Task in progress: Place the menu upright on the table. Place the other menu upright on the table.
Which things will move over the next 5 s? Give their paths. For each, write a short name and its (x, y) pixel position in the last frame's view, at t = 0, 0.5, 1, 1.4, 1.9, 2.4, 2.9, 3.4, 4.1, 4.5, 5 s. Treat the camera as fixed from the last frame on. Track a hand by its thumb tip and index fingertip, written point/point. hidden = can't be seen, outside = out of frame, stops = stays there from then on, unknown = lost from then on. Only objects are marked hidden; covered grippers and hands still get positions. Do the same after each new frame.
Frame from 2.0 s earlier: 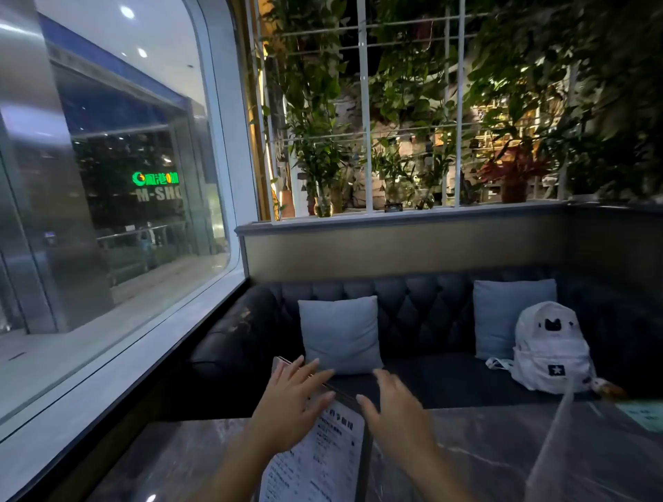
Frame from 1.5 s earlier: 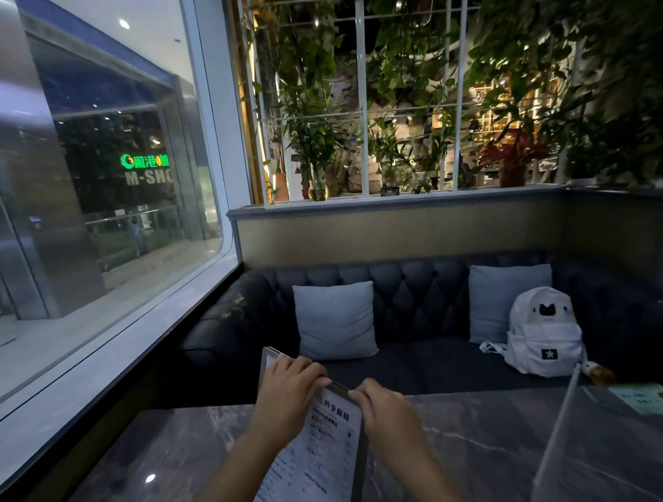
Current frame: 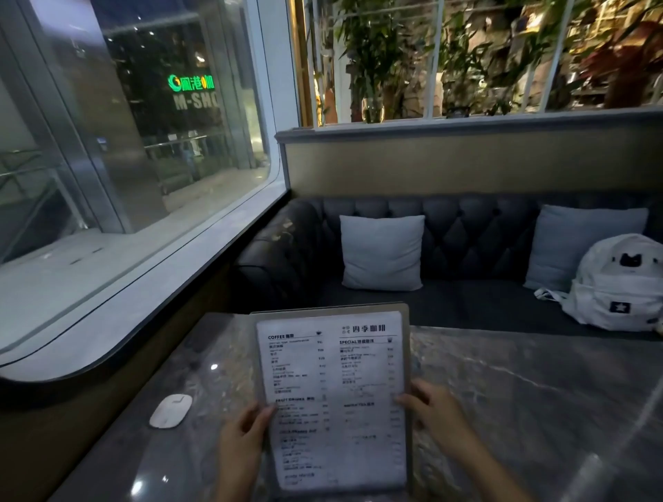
acrylic stand menu with drink pictures: (616, 443) (616, 443) (616, 443) (616, 443) (644, 492) (613, 468) (597, 451) (601, 448) (587, 439) stops
left hand: (276, 410)/(278, 416) (278, 396)/(285, 397) (286, 365)/(256, 351) (486, 339)/(470, 305) outside (619, 393)/(628, 377) (579, 370)/(586, 361) (553, 368)/(535, 328) (516, 411)/(523, 416) (517, 397)/(513, 374) (387, 321)/(375, 301)
right hand: (396, 396)/(392, 398) (398, 404)/(396, 405) (420, 382)/(422, 372) (538, 326)/(535, 316) outside (644, 369)/(625, 328) (623, 357)/(643, 363) outside outside outside (556, 339)/(588, 293)

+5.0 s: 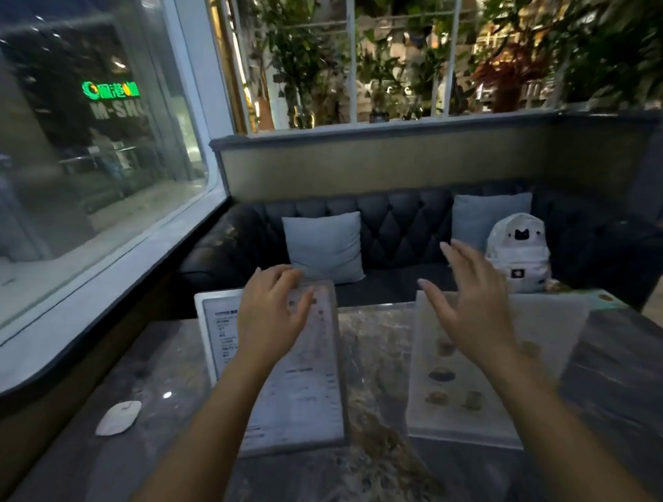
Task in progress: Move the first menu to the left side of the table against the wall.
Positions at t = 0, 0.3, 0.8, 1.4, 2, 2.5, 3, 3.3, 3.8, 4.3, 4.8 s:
gray-framed text coffee menu: (278, 373) (278, 373) (267, 366) (290, 371) (287, 371) (234, 375) (14, 485) outside outside outside outside
left hand: (308, 288)/(299, 274) (235, 298)/(222, 280) (224, 317)/(206, 287) (224, 386)/(226, 388) (219, 383)/(220, 393) (153, 414)/(156, 410) outside outside outside outside outside
right hand: (423, 281)/(443, 246) (333, 291)/(346, 260) (309, 305)/(323, 270) (345, 363)/(338, 365) (341, 367)/(334, 368) (290, 368)/(283, 370) (113, 422)/(101, 425) (48, 477)/(22, 486) (42, 490)/(22, 498) outside outside

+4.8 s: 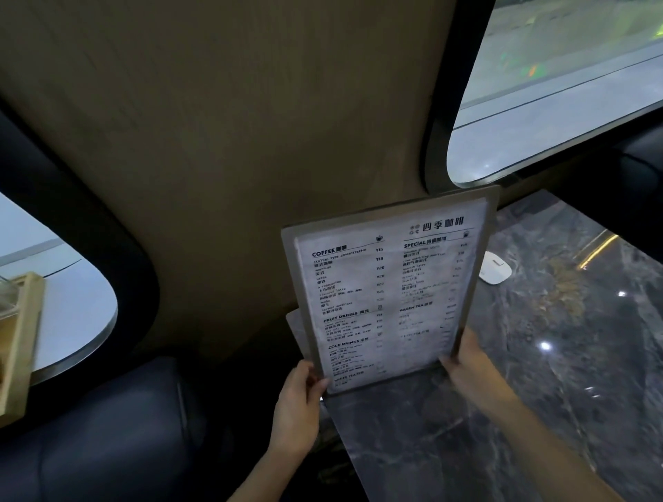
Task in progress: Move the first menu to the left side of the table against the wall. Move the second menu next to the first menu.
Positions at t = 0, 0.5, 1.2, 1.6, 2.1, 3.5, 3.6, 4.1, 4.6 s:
gray-framed text coffee menu: (388, 297) (382, 295) (354, 269) (328, 246) (327, 247) hidden hidden hidden hidden
left hand: (326, 376)/(327, 374) (333, 396)/(332, 377) (320, 371)/(315, 358) (300, 349)/(298, 335) (302, 346)/(300, 334) outside outside outside outside
right hand: (438, 350)/(440, 325) (417, 356)/(433, 325) (396, 326)/(414, 290) (377, 317)/(409, 277) (380, 315)/(408, 278) outside outside unknown

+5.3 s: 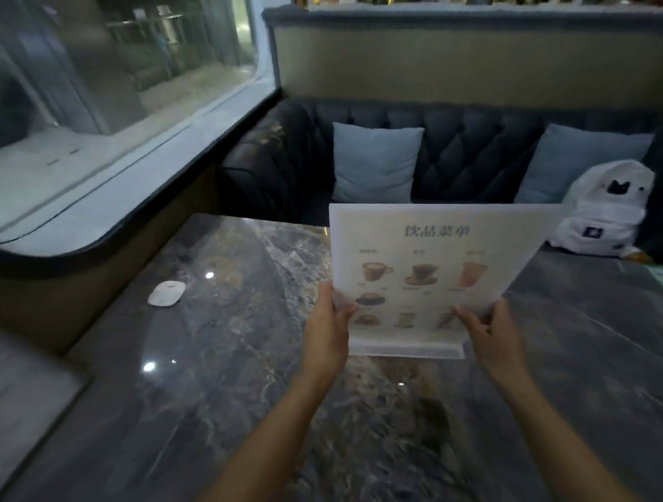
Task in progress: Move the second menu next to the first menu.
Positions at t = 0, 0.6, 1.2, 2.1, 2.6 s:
acrylic stand menu with drink pictures: (422, 282) (212, 257) (113, 246) (129, 254) (95, 250)
left hand: (353, 302)/(349, 292) (154, 290)/(158, 294) (58, 287)/(61, 287) (123, 322)/(67, 317) (108, 312)/(21, 313)
right hand: (454, 307)/(470, 292) (263, 265)/(274, 257) (174, 251)/(180, 247) (168, 281)/(181, 259) (114, 265)/(142, 250)

